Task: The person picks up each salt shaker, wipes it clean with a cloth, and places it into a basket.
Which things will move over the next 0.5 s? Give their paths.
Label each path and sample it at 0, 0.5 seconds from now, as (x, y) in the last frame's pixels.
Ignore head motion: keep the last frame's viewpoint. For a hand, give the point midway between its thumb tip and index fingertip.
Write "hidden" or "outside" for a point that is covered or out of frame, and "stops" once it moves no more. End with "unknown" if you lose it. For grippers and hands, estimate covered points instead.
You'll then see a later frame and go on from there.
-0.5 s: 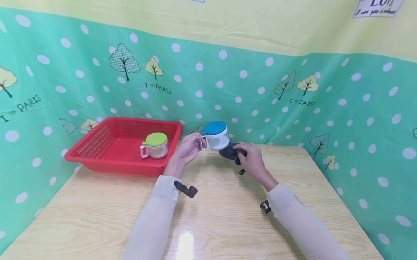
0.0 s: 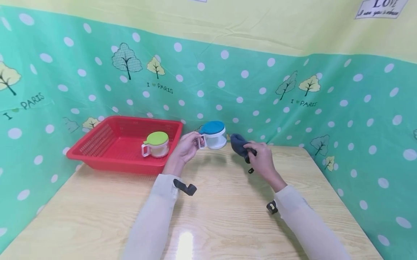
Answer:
dark gray cloth: (240, 146) (251, 146)
right hand: (245, 149) (256, 149)

